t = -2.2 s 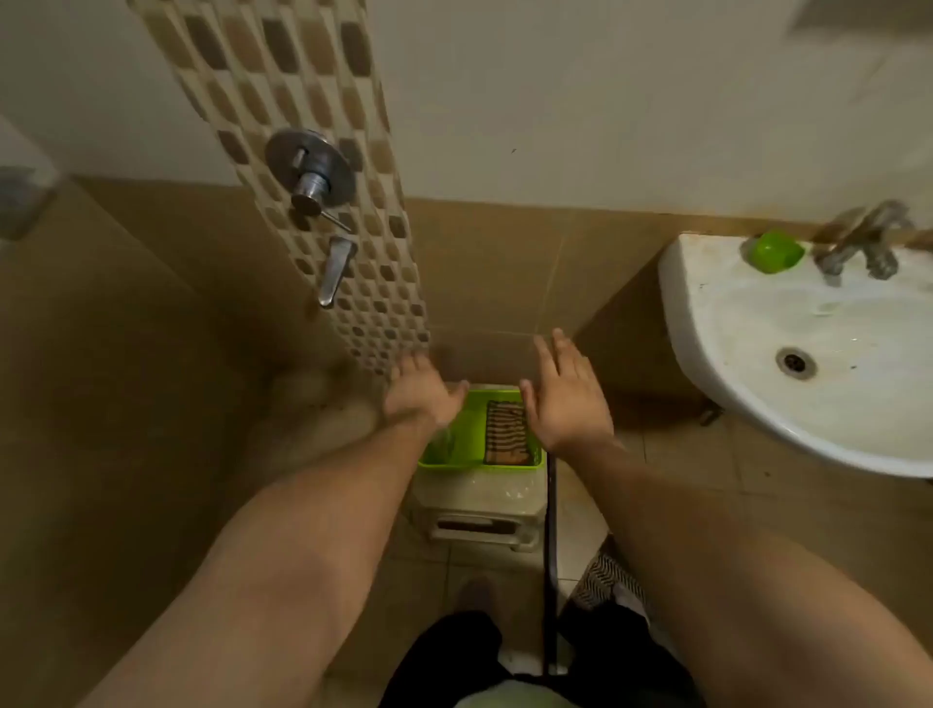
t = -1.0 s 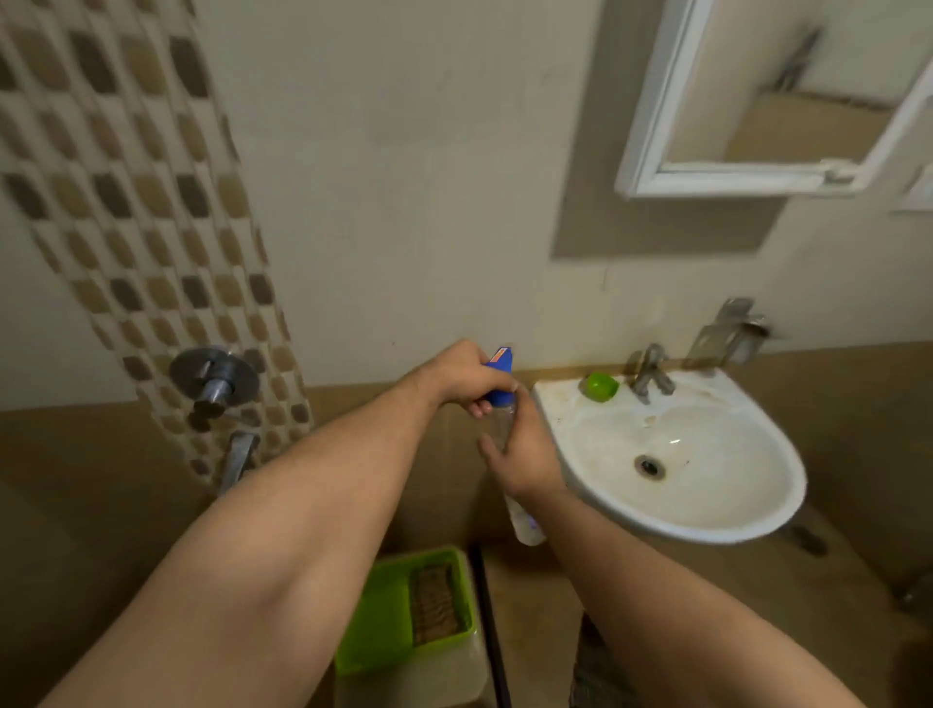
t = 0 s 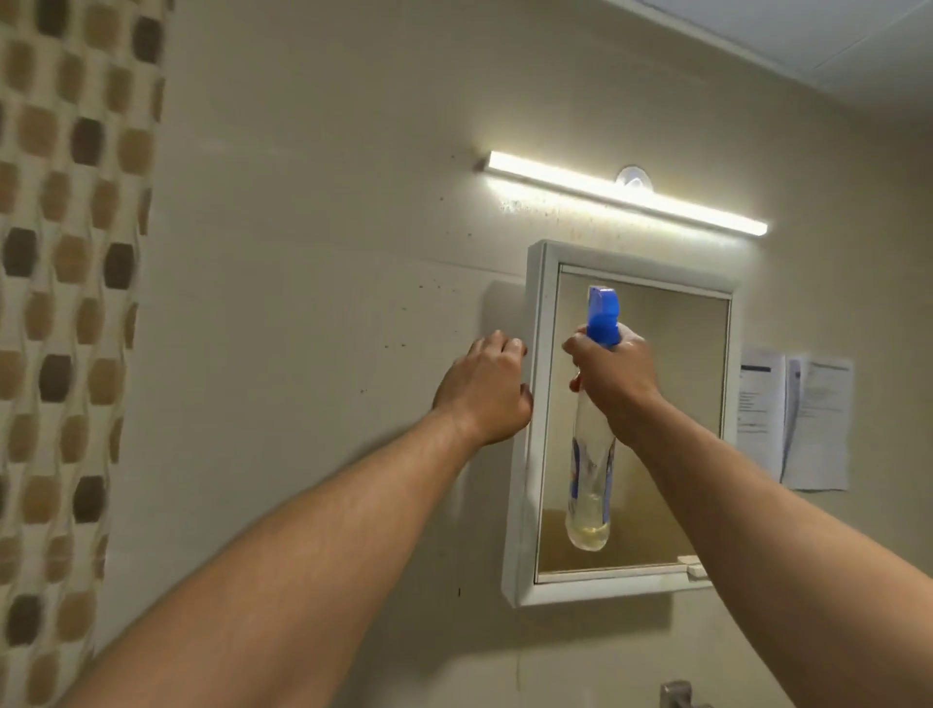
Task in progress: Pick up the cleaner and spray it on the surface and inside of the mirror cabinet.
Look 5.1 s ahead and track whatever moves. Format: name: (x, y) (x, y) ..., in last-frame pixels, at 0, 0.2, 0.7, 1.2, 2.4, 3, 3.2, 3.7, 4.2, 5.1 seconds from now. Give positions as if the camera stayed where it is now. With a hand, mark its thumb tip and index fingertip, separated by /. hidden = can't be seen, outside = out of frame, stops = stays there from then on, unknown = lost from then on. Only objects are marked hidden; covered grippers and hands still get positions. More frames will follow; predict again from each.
clear spray bottle with blue trigger head: (593, 431) (600, 430) (619, 493) (632, 628) outside (706, 652) (699, 498) (719, 431) (810, 453) (761, 633)
left hand: (526, 380)/(520, 341) (527, 375)/(530, 316) (537, 410)/(545, 340) (555, 496)/(532, 420) (555, 622)/(510, 541) (566, 512)/(546, 446) (571, 421)/(557, 357) (580, 354)/(575, 288) (652, 357)/(648, 294) (577, 461)/(587, 397)
right hand: (570, 342)/(577, 342) (564, 344)/(573, 350) (583, 371)/(586, 395) (577, 501)/(588, 527) (579, 666)/(593, 695) (672, 517)/(669, 544) (671, 384)/(673, 404) (685, 300)/(683, 331) (803, 325)/(798, 361) (755, 488)/(747, 521)

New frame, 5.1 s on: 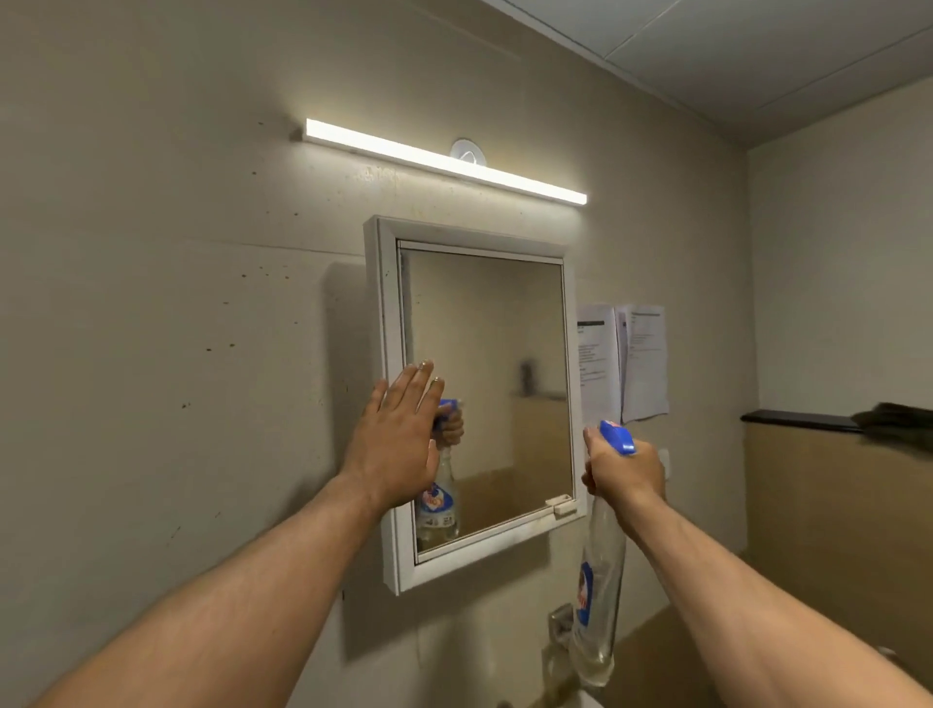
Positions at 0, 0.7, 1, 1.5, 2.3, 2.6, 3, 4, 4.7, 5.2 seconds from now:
clear spray bottle with blue trigger head: (604, 555) outside (632, 697) outside (740, 659) (738, 665) (771, 691) (622, 431) (547, 395) (521, 402)
mirrored cabinet door: (488, 394) (488, 394) (488, 394) (488, 394) (515, 376) (594, 378) (549, 394) (434, 442) (395, 423) (395, 423)
left hand: (436, 438)/(438, 373) (414, 526)/(425, 466) (405, 538)/(417, 475) (466, 587)/(479, 530) (601, 520)/(591, 510) (652, 568)/(644, 553) (632, 659)/(598, 649) (478, 362)/(471, 278) (484, 341)/(480, 247) (500, 356)/(490, 269)
right hand: (590, 430)/(587, 461) (527, 569)/(530, 598) (632, 555)/(629, 582) (583, 631)/(584, 658) (671, 578)/(684, 604) (669, 579)/(682, 606) (695, 563)/(693, 592) (606, 317)/(592, 351) (547, 259)/(526, 300) (508, 292)/(503, 309)

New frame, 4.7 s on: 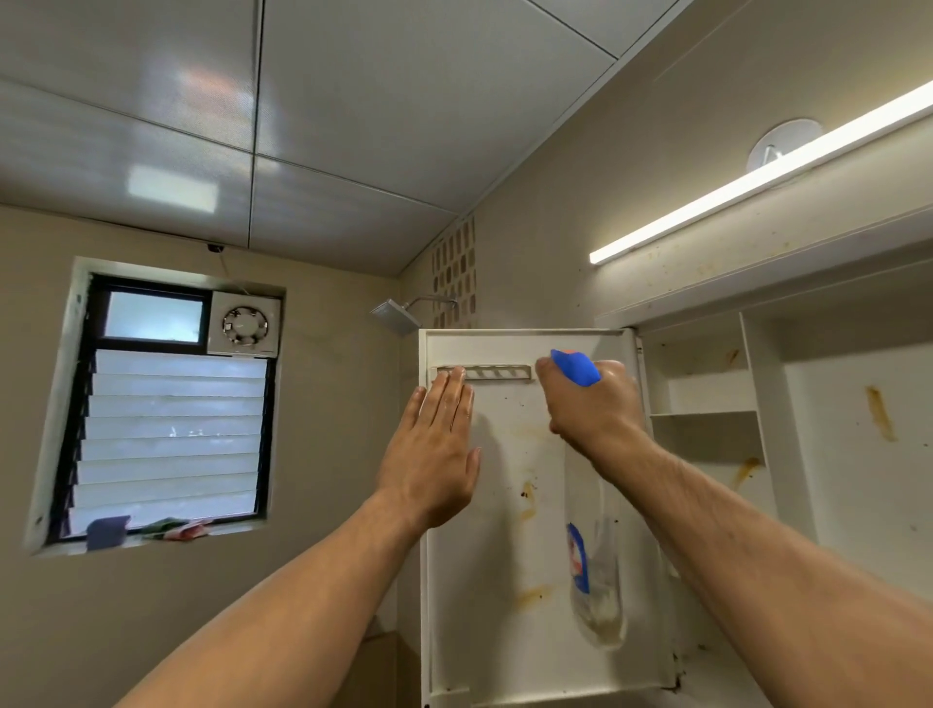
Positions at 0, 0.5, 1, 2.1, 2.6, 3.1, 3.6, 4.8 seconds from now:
clear spray bottle with blue trigger head: (589, 508) (697, 525) (607, 660) outside outside (910, 576) (886, 468) outside
left hand: (479, 441)/(464, 378) (482, 454)/(465, 392) (455, 516)/(434, 451) (467, 599)/(461, 526) (571, 623)/(565, 544) (699, 489)/(677, 419) (711, 394)/(698, 323) (904, 596)/(858, 489)
right hand: (544, 359)/(555, 399) (653, 373)/(656, 394) (533, 489)/(546, 522) outside outside (797, 395)/(831, 410) (733, 296)/(763, 314) outside

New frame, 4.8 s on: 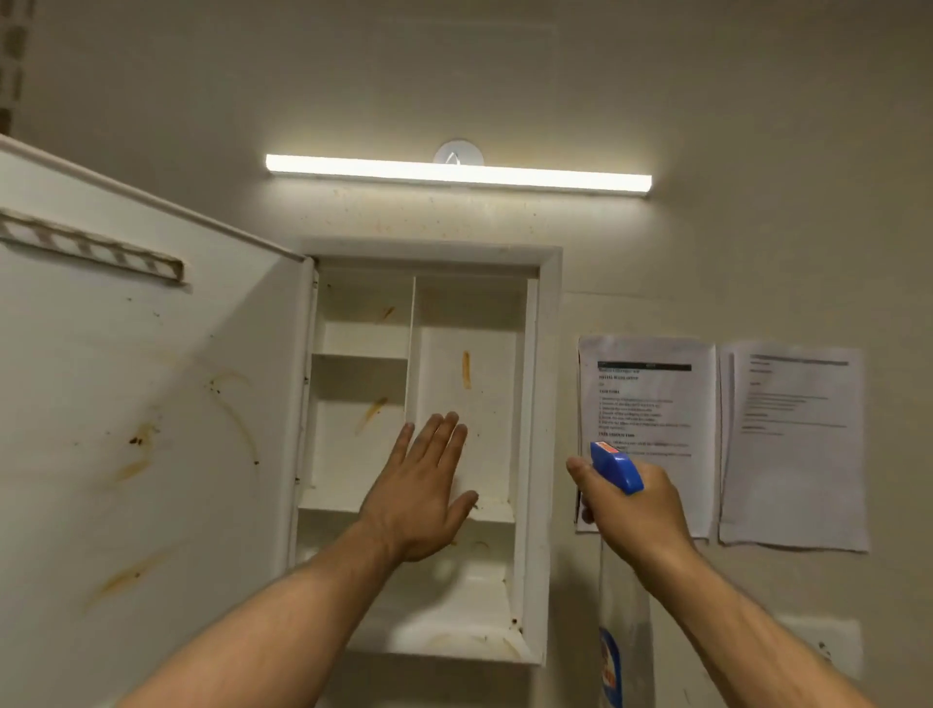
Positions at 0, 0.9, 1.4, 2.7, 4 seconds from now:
clear spray bottle with blue trigger head: (624, 599) outside outside (507, 558) (394, 601)
left hand: (474, 486)/(460, 421) (480, 686)/(469, 604) outside/(328, 632) (423, 467)/(403, 406) (336, 519)/(314, 463)
right hand: (574, 459)/(583, 486) outside outside (457, 425)/(471, 459) (351, 488)/(366, 512)

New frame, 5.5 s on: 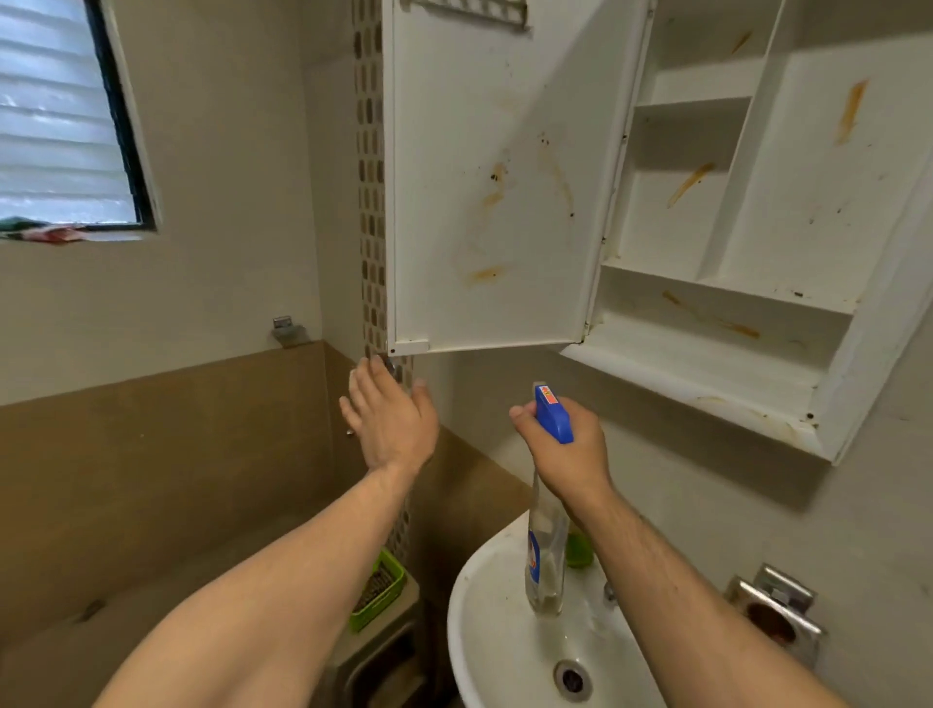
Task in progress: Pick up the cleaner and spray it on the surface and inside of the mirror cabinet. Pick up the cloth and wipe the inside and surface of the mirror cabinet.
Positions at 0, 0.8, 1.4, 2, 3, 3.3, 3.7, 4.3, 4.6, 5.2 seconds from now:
clear spray bottle with blue trigger head: (548, 508) (323, 592) (346, 517) (339, 527) (344, 522) (344, 522) (344, 522) (344, 522) (344, 522) hidden
brown striped cloth: (375, 587) (375, 587) (375, 587) (375, 587) (362, 566) (349, 524) (383, 524) (498, 643) (577, 638) (738, 511)
left hand: (416, 380)/(373, 357) (336, 585)/(338, 572) (338, 518)/(342, 517) (339, 528)/(347, 519) (307, 521)/(303, 514) (325, 517)/(321, 525) (374, 519)/(375, 541) (509, 597)/(514, 604) (566, 571)/(569, 570) (711, 447)/(715, 450)
right hand: (518, 408)/(526, 424) (313, 519)/(338, 537) (333, 503)/(345, 495) (319, 559)/(343, 550) (357, 567)/(366, 578) (363, 533)/(362, 528) (379, 488)/(378, 479) (492, 637)/(508, 633) (576, 650)/(605, 635) (801, 492)/(752, 462)

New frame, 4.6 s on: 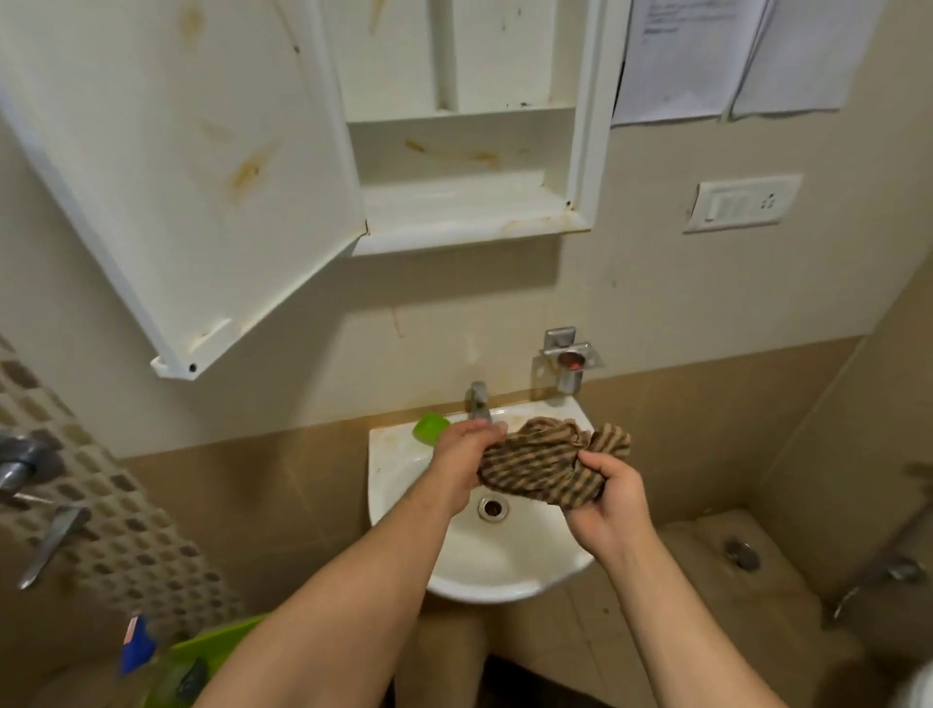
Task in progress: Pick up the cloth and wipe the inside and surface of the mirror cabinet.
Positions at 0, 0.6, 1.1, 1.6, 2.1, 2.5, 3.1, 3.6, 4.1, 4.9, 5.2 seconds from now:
brown striped cloth: (548, 461) (588, 289) outside outside outside outside outside outside outside (589, 112) (608, 53)
left hand: (510, 430)/(501, 429) (535, 261)/(540, 261) outside outside outside outside outside outside outside (531, 90)/(547, 16) (556, 75)/(560, 2)
right hand: (570, 464)/(560, 441) (626, 248)/(577, 251) outside outside outside outside outside outside outside (567, 126)/(571, 107) (558, 109)/(584, 44)

